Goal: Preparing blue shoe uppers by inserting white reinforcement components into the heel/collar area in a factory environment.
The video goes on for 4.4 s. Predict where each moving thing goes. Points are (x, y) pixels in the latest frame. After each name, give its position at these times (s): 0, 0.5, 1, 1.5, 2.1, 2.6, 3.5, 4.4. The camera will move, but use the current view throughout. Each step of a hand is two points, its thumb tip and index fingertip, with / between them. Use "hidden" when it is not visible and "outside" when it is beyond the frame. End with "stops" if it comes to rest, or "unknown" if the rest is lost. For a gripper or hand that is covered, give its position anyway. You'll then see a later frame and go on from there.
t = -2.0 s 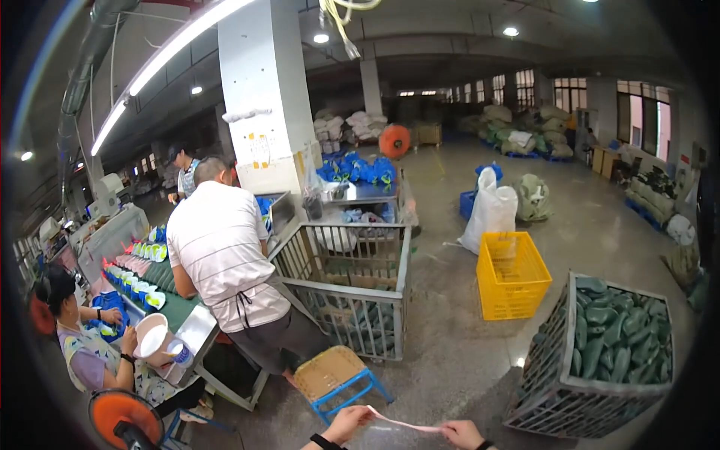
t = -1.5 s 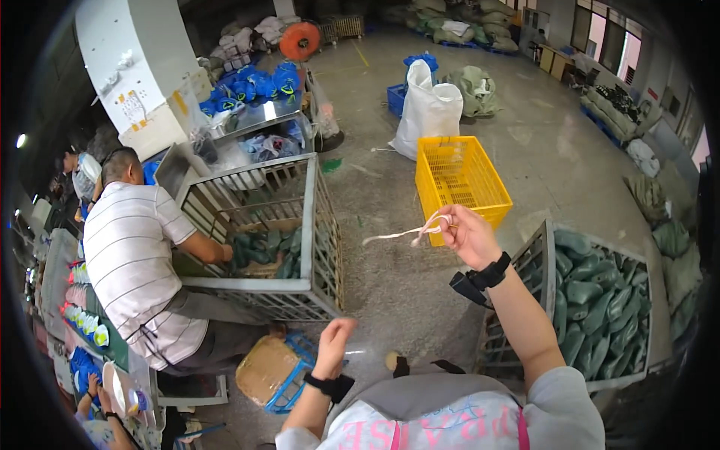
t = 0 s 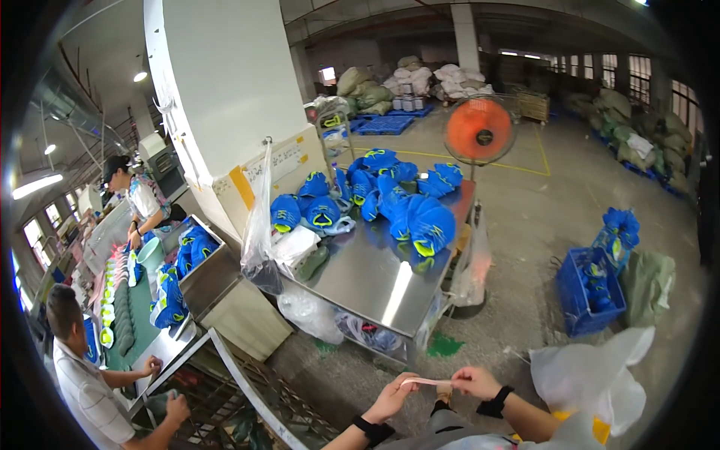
pink tie string: (428, 381) (374, 295) hidden hidden hidden hidden hidden hidden
stack of blue shoe uppers: (422, 220) (422, 220) (409, 213) (408, 227) (381, 253) (255, 232) (158, 232) (175, 246)
left hand: (413, 382)/(423, 384) (363, 262)/(361, 265) (383, 194)/(368, 197) (392, 217)/(385, 221) (365, 247)/(364, 244) (254, 252)/(250, 249) (156, 263)/(155, 261) (168, 250)/(169, 257)
right hand: (454, 383)/(452, 383) (422, 284)/(423, 271) (442, 247)/(458, 228) (433, 249)/(445, 239) (419, 290)/(419, 274) (314, 274)/(310, 232) (197, 252)/(188, 222) (185, 253)/(192, 238)

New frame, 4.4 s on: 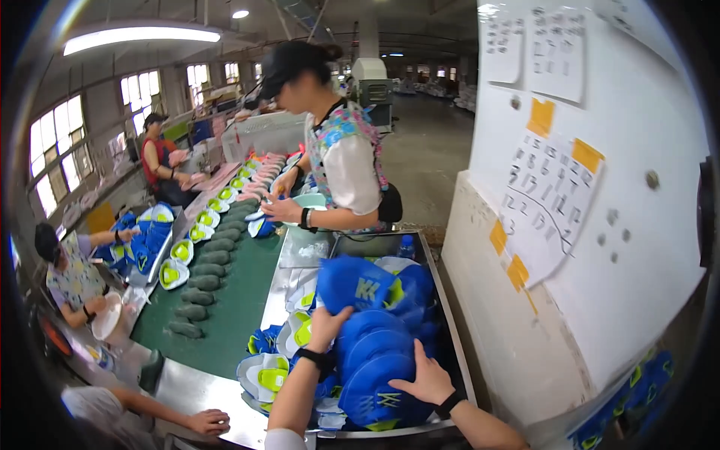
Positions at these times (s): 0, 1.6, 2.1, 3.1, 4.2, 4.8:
stack of blue shoe uppers: (374, 341) (395, 372) stops
left hand: (350, 309)/(341, 311) outside unknown
right hand: (391, 383)/(420, 342) outside unknown

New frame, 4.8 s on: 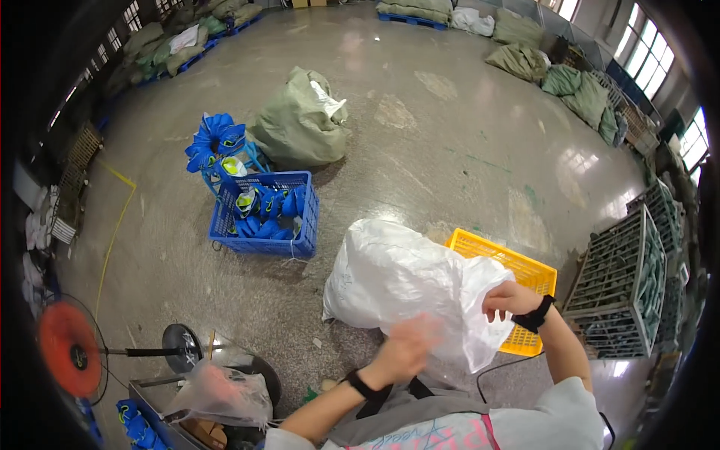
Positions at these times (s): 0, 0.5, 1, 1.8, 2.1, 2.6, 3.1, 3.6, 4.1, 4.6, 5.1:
white woven sack: (416, 290) (411, 281) (415, 281) (344, 264) (323, 275) (380, 300) outside hidden hidden hidden hidden
large bundle of blue shoe uppers: hidden hidden (397, 306) hidden hidden (399, 266) (317, 415) outside outside outside hidden
left hand: (422, 354)/(437, 339) (386, 361)/(380, 355) (388, 371)/(381, 372) (385, 349)/(376, 350) (369, 353)/(362, 355) (362, 365)/(359, 367) (352, 384)/(339, 372) outside outside outside unknown
right hand: (488, 300)/(486, 312) (445, 234)/(454, 208) (416, 321)/(403, 297) unknown

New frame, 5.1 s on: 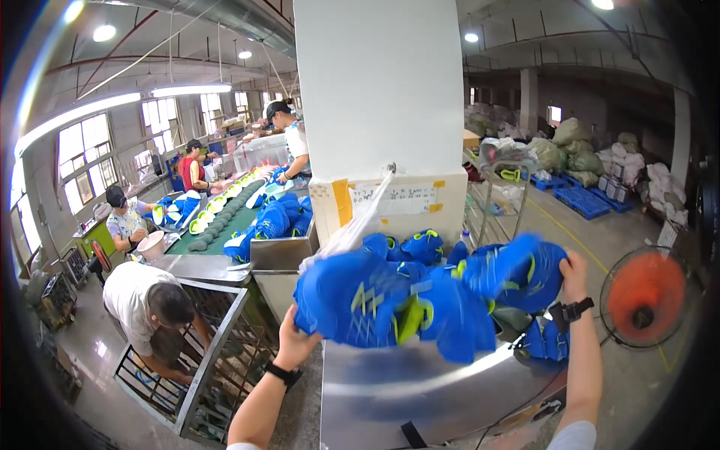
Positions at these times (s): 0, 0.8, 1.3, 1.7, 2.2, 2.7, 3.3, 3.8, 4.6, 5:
large bundle of blue shoe uppers: (422, 298) (399, 377) (409, 370) (414, 365) (412, 370) (413, 362) (410, 373) (403, 374) (408, 365) (406, 367)
pink tie string: hidden hidden hidden hidden hidden (409, 345) (407, 350) (408, 350) (415, 338) (408, 315)
left hand: (326, 334)/(312, 311) (331, 387)/(331, 375) (373, 419)/(387, 399) (383, 411)/(400, 396) (416, 367)/(423, 348) (393, 370)/(392, 360) (405, 361)/(399, 364) (410, 363)/(402, 365) (407, 327)/(406, 332) (412, 291)/(414, 296)
right hand: (555, 264)/(551, 258) (466, 413)/(467, 405) (428, 425)/(456, 410) (459, 395)/(455, 382) (420, 335)/(410, 323) (459, 339)/(458, 333) (414, 347)/(414, 347) (413, 344)/(416, 348) (423, 334)/(423, 337) (415, 357)/(411, 358)

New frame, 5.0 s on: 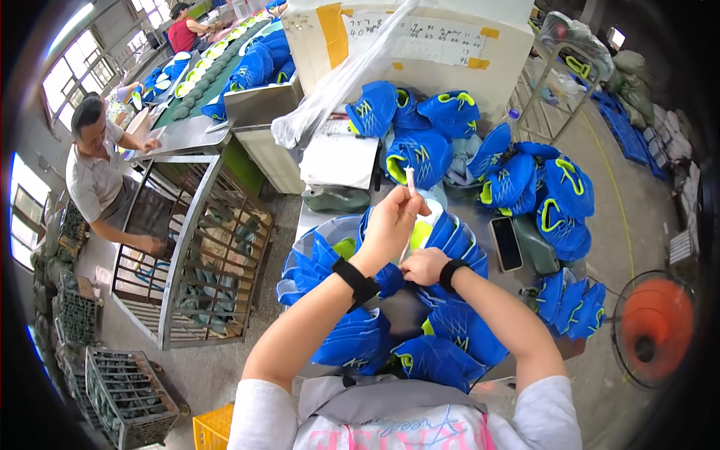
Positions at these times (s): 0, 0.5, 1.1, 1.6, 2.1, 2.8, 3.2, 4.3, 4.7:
large bundle of blue shoe uppers: (388, 298) (384, 301) (395, 297) (399, 292) (417, 293) (418, 287) (410, 295) (349, 273) (349, 264)
pink tie string: (408, 219) (430, 254) (430, 216) (460, 218) (503, 233) (582, 283) (521, 260) stops
left hand: (417, 197)/(419, 204) (414, 274)/(410, 273) (388, 209)/(395, 208) (433, 210)/(440, 209) (443, 178)/(410, 144) (500, 254)/(504, 242) (482, 286)/(493, 257) (309, 333)/(321, 329) (324, 320)/(297, 286)
right hand: (406, 277)/(402, 273) (436, 248)/(438, 249) (500, 217)/(495, 216) (502, 231)/(495, 236) (518, 239)/(512, 250) (652, 358)/(661, 334) (553, 357)/(559, 341) (401, 382)/(399, 377) (386, 386)/(380, 367)

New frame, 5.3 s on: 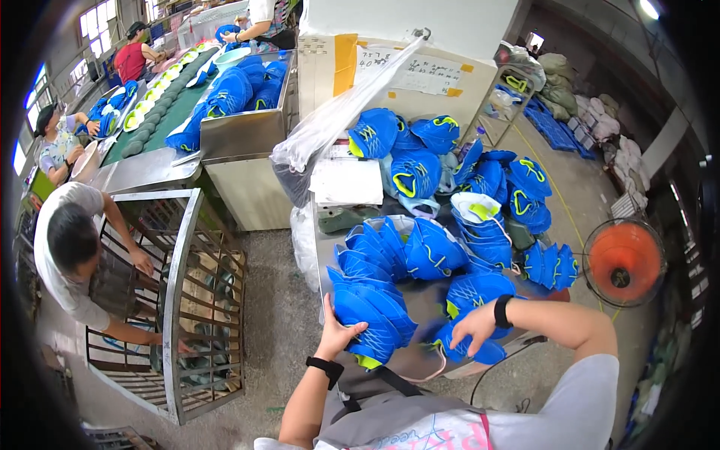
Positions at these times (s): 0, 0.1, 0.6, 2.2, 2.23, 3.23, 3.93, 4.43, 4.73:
large bundle of blue shoe uppers: (374, 279) (370, 281) (375, 279) (368, 281) (369, 281) (382, 277) (232, 251) (191, 216) (200, 181)
small stack of blue shoe uppers: (475, 317) (475, 319) (479, 323) (460, 310) stops
left hand: (367, 325)/(327, 295) (365, 327)/(330, 295) (360, 330)/(336, 299) (359, 330)/(337, 302) (359, 331)/(337, 302) (357, 323)/(347, 282) (206, 343)/(198, 270) (192, 295)/(164, 267) (197, 245)/(174, 224)
right hand: (469, 354)/(447, 344) (462, 352)/(439, 338) (469, 370)/(443, 357) (403, 243)/(403, 234) (398, 247)/(399, 235) (395, 268)/(412, 256) (230, 286)/(250, 266) (176, 226)/(180, 206) (197, 175)/(202, 157)

